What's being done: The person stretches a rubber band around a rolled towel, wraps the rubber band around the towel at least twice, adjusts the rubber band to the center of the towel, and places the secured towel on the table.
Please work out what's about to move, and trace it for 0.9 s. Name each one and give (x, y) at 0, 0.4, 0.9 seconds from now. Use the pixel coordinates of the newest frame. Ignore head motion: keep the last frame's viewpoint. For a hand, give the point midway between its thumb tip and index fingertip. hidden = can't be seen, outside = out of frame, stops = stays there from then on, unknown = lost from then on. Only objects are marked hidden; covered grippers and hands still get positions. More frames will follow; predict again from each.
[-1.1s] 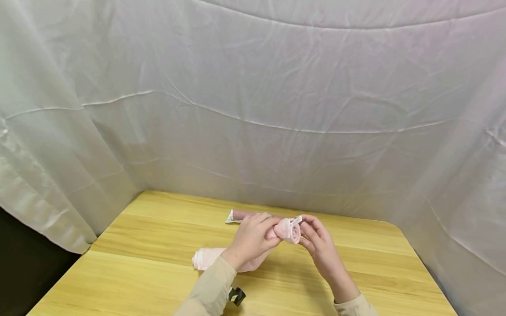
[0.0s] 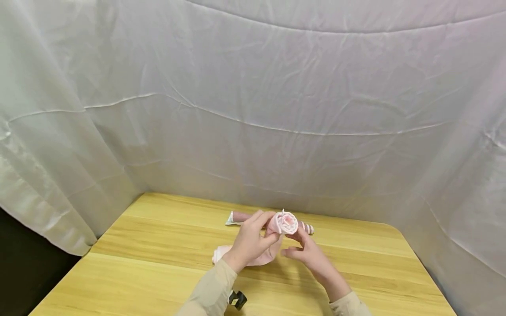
light pink rolled towel: (269, 250) (288, 249) (304, 241)
right hand: (284, 236) (281, 244) (300, 239)

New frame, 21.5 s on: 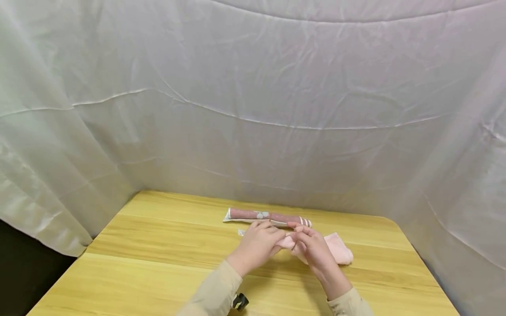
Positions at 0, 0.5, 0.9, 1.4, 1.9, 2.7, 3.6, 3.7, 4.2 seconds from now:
left hand: (287, 242) (286, 241) (276, 231) (277, 233) (284, 237) (280, 235) (280, 233) stops
right hand: (294, 236) (303, 230) (296, 232) (291, 238) (289, 238) (290, 234) (300, 240) (301, 241) (290, 236)

